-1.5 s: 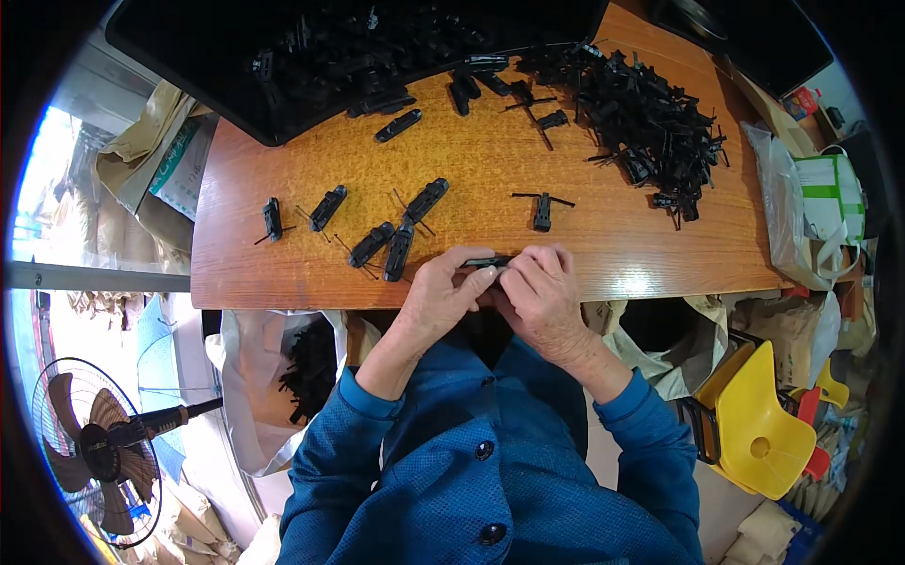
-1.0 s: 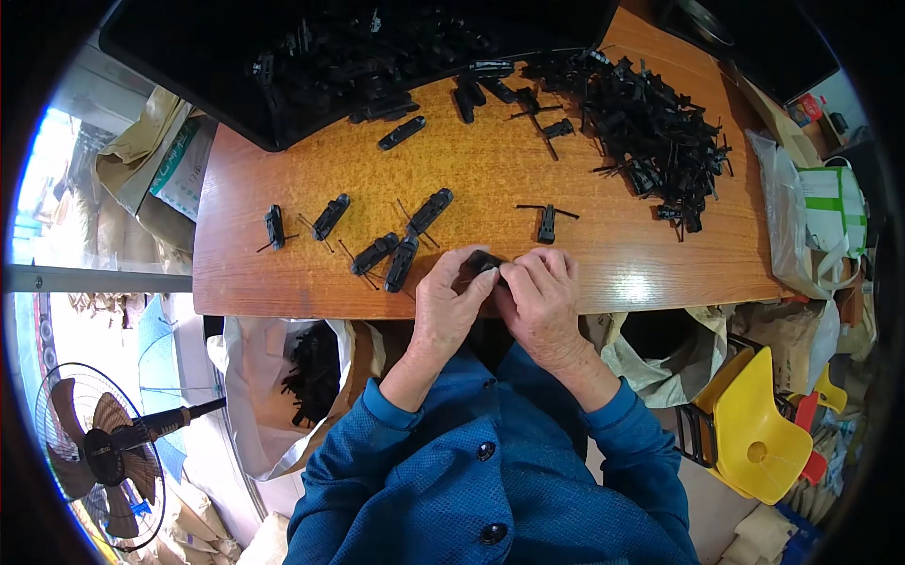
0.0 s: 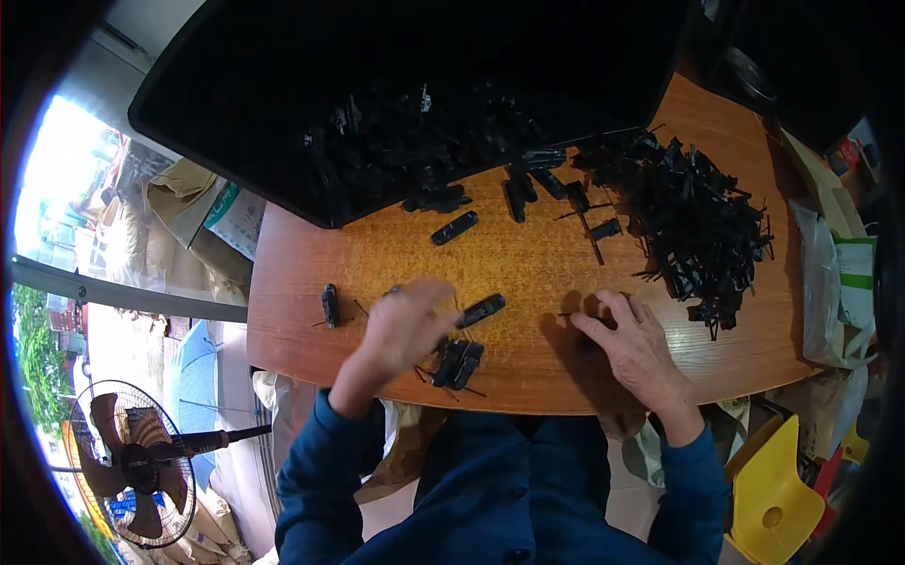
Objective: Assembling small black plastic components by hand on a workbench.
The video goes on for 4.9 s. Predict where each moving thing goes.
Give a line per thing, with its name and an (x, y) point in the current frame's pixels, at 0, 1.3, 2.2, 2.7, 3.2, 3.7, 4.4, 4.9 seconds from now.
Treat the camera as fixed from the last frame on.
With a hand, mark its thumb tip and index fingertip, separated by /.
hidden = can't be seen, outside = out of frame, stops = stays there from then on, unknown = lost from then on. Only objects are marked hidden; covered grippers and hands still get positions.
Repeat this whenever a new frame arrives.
oblong black plastic shell: (454, 227) (532, 315) (536, 365) (533, 373) stops
black plastic insert with rods: (588, 322) (546, 326) (537, 373) (525, 377) stops
oblong black plastic shell: (515, 201) (515, 201) (515, 201) (506, 208) (539, 246) (544, 300) (538, 325) (538, 325)
black plastic insert with rods: (605, 229) (605, 229) (605, 229) (602, 228) (556, 263) (556, 315) (536, 334) (536, 334)
left hand: (454, 315)/(449, 291) (531, 331)/(528, 300) (542, 347)/(543, 323) (502, 214)/(498, 191) (537, 271)/(535, 237) (546, 300)/(539, 272) (541, 279)/(539, 253) (520, 204)/(514, 190)
right hand: (604, 341)/(585, 318) (547, 338)/(561, 333) (574, 337)/(582, 317) (598, 247)/(602, 235) (561, 277)/(572, 251) (555, 318)/(569, 299) (589, 278)/(586, 256) (593, 227)/(583, 207)

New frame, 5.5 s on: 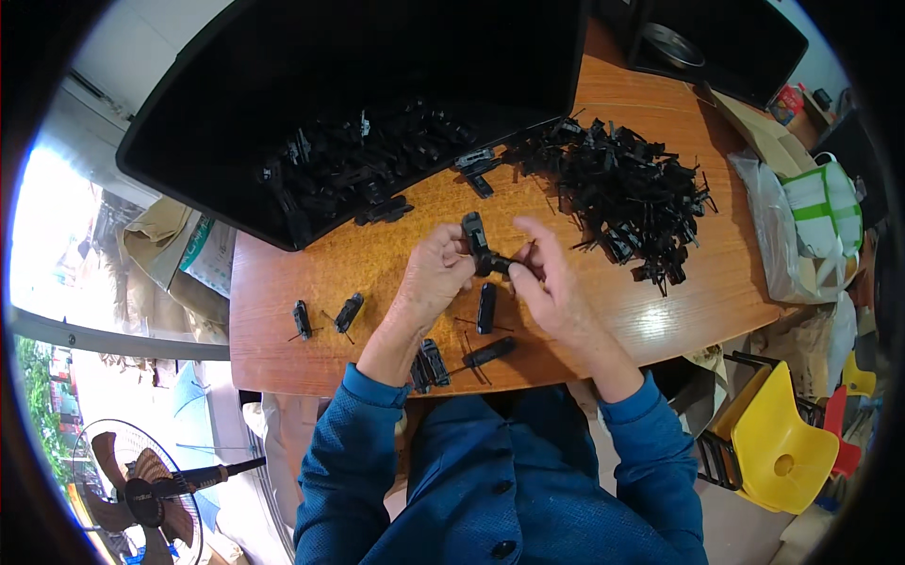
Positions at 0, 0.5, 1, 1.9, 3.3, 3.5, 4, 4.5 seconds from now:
oblong black plastic shell: (475, 237) (496, 307) (496, 326) (434, 358) hidden hidden hidden hidden
black plastic insert with rods: (499, 264) (511, 330) (513, 329) (452, 364) hidden hidden hidden hidden
heap of black plastic shells: (365, 160) (365, 160) (365, 160) (365, 160) (365, 160) (365, 160) (365, 160) (383, 168)
left hand: (473, 262)/(475, 237) (478, 312)/(494, 288) (471, 331)/(493, 300) (451, 357)/(447, 339) (307, 467)/(295, 440) (302, 442)/(293, 417) (327, 258)/(313, 237) (267, 124)/(254, 131)
right hand: (517, 266)/(522, 223) (514, 330)/(511, 288) (512, 337)/(509, 304) (464, 370)/(469, 345) (350, 470)/(318, 454) (349, 443)/(321, 425) (462, 181)/(473, 154) (456, 78)/(473, 64)

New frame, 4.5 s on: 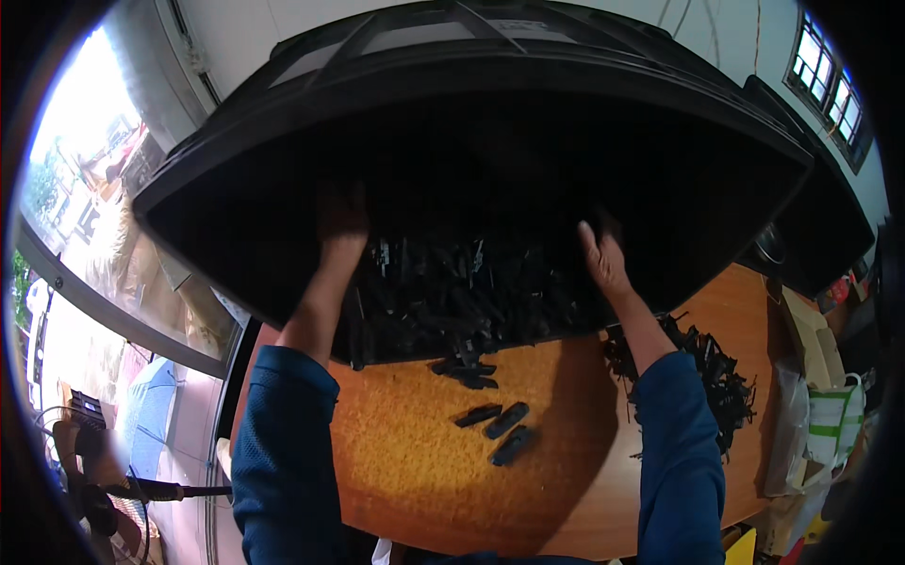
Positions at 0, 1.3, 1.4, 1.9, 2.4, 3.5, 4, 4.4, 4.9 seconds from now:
heap of black plastic shells: (467, 294) (456, 347) (456, 350) (458, 366) stops
heap of black inserts with rods: (707, 379) (707, 379) (707, 379) (707, 379) (693, 402) (674, 415) stops
oblong black plastic shell: hidden hidden hidden hidden (497, 462) (506, 469) (491, 480) (488, 494) (492, 510)
left hand: (354, 188)/(335, 185) (409, 238)/(391, 223) (414, 244)/(395, 225) (414, 471)/(417, 451) (471, 501)/(474, 482) (498, 474)/(491, 463) (482, 479)/(482, 459) (474, 486)/(476, 476) (479, 494)/(486, 493)
right hand: (578, 226)/(594, 210) (495, 248)/(505, 221) (503, 252)/(513, 222) (574, 379)/(590, 347) (662, 400)/(674, 383) (655, 492)/(669, 479) (663, 469)/(682, 447) (613, 478)/(617, 472) (567, 434)/(568, 418)

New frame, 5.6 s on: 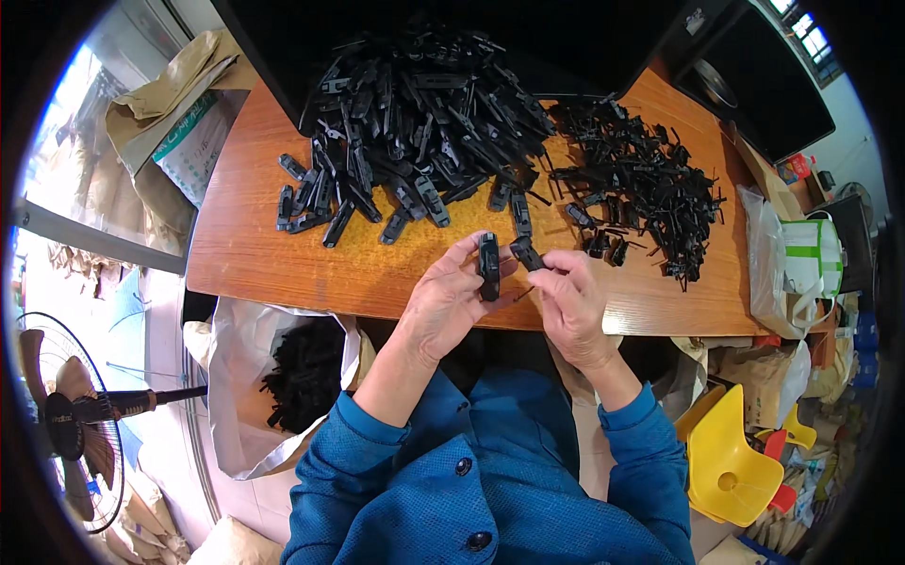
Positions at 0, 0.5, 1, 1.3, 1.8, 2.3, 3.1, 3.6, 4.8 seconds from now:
oblong black plastic shell: (489, 267) (505, 272) (493, 287) (476, 301) (445, 369) (458, 384) hidden hidden hidden
black plastic insert with rods: (527, 256) (511, 283) (499, 300) (485, 314) (456, 376) (467, 392) hidden hidden hidden
oblong black plastic shell: (394, 225) (394, 225) (394, 225) (394, 225) (394, 225) (394, 225) (394, 225) (401, 232) (422, 357)
black plastic insert with rods: (617, 250) (617, 250) (617, 250) (617, 250) (617, 250) (617, 250) (617, 250) (630, 237) (449, 361)
left hand: (481, 270)/(487, 237) (501, 285)/(504, 237) (490, 269)/(487, 248) (481, 291)/(477, 260) (462, 377)/(459, 333) (473, 390)/(478, 356) (375, 247)/(372, 229) (397, 243)/(387, 222) (407, 351)/(405, 331)
right hand: (543, 281)/(537, 273) (524, 296)/(521, 279) (517, 313)/(510, 296) (506, 330)/(510, 306) (467, 382)/(458, 351) (472, 397)/(468, 372) (620, 290)/(625, 264) (635, 245)/(639, 232) (446, 367)/(438, 343)

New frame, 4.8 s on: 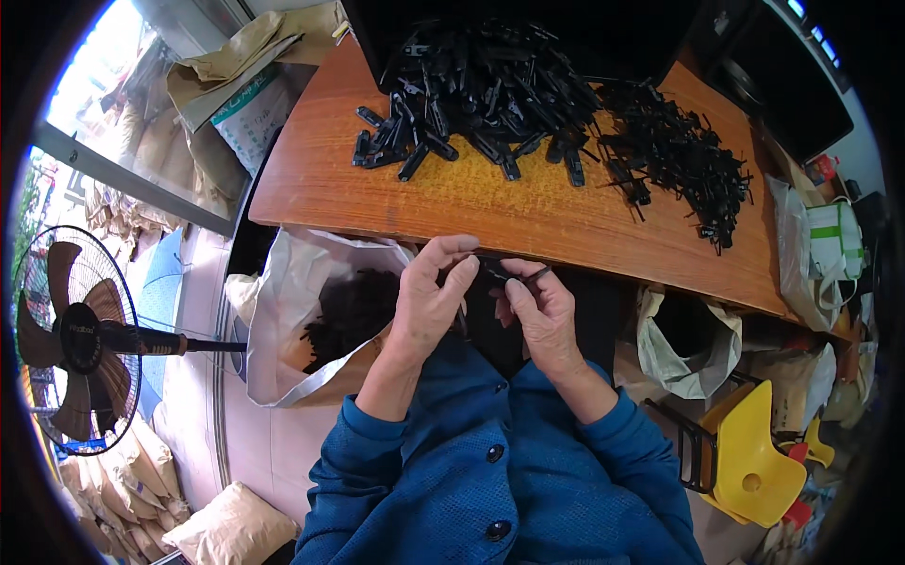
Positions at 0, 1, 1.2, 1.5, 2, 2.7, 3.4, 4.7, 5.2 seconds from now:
oblong black plastic shell: (488, 267) (346, 269) hidden hidden hidden hidden hidden hidden hidden
black plastic insert with rods: (511, 278) (344, 282) hidden hidden hidden hidden hidden hidden hidden
oblong black plastic shell: (413, 162) (413, 162) (413, 162) (402, 160) (445, 173) (502, 231) (516, 218) hidden hidden
black plastic insert with rods: hidden hidden (618, 164) (618, 162) (613, 142) (496, 245) (523, 232) hidden hidden
oblong black plastic shell: (508, 162) (508, 162) (508, 162) (508, 162) (508, 162) (508, 162) (508, 162) (517, 152) (526, 205)
black plastic insert with rods: hidden hidden hidden hidden hidden hidden hidden (681, 170) (567, 213)
left hand: (474, 262)/(473, 245) (353, 282)/(350, 269) (351, 261)/(347, 245) (408, 178)/(401, 166) (438, 177)/(434, 170) (484, 218)/(492, 230) (516, 230)/(509, 221) (506, 168)/(502, 151) (536, 229)/(523, 206)
right hand: (508, 283)/(501, 263) (467, 288)/(475, 240) (604, 221)/(618, 197) (624, 176)/(632, 160) (613, 158)/(613, 147) (524, 261)/(515, 244) (524, 252)/(531, 222) (670, 179)/(669, 162) (558, 226)/(558, 198)

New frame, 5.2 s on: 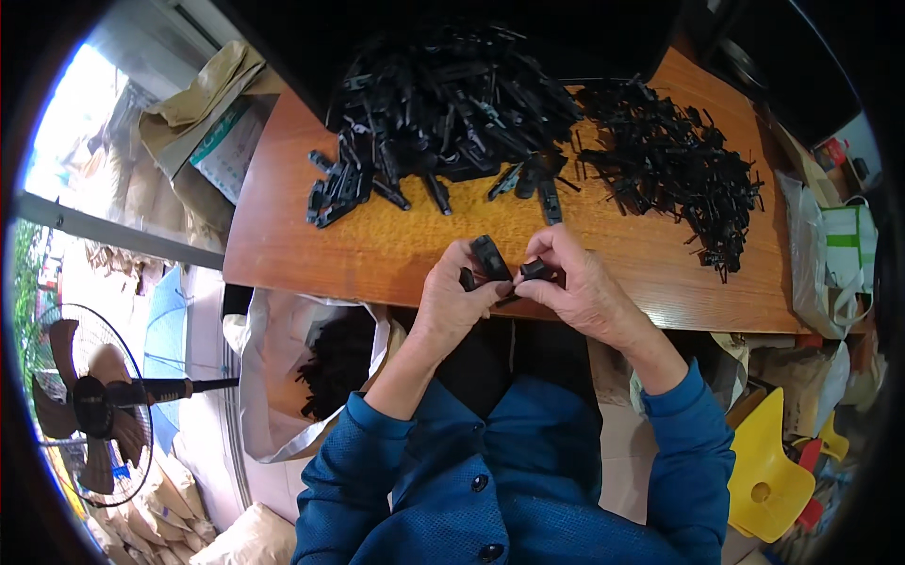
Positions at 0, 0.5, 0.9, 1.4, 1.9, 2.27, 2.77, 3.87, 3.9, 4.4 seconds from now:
oblong black plastic shell: (491, 260) (456, 281) (431, 305) (359, 332) hidden hidden hidden hidden hidden hidden
black plastic insert with rods: (536, 270) (472, 287) (451, 310) (386, 333) hidden hidden hidden hidden hidden hidden
oblong black plastic shell: hidden hidden hidden hidden hidden (318, 197) (365, 246) (481, 268) (489, 268) (479, 232)
black plastic insert with rods: hidden hidden hidden hidden hidden (636, 191) (555, 234) (502, 286) (512, 283) (487, 257)
left hand: (505, 284)/(491, 257) (469, 300)/(453, 271) (452, 308)/(432, 297) (363, 329)/(359, 314) (292, 291)/(283, 283) (314, 207)/(302, 209) (379, 258)/(364, 230) (486, 277)/(479, 252) (491, 276)/(485, 252) (496, 226)/(494, 220)
right hand: (526, 286)/(525, 253) (484, 299)/(472, 270) (451, 321)/(447, 303) (375, 344)/(384, 325) (560, 264)/(565, 252) (645, 212)/(642, 181) (547, 245)/(555, 221) (494, 309)/(500, 263) (496, 305)/(504, 266) (573, 209)/(570, 175)

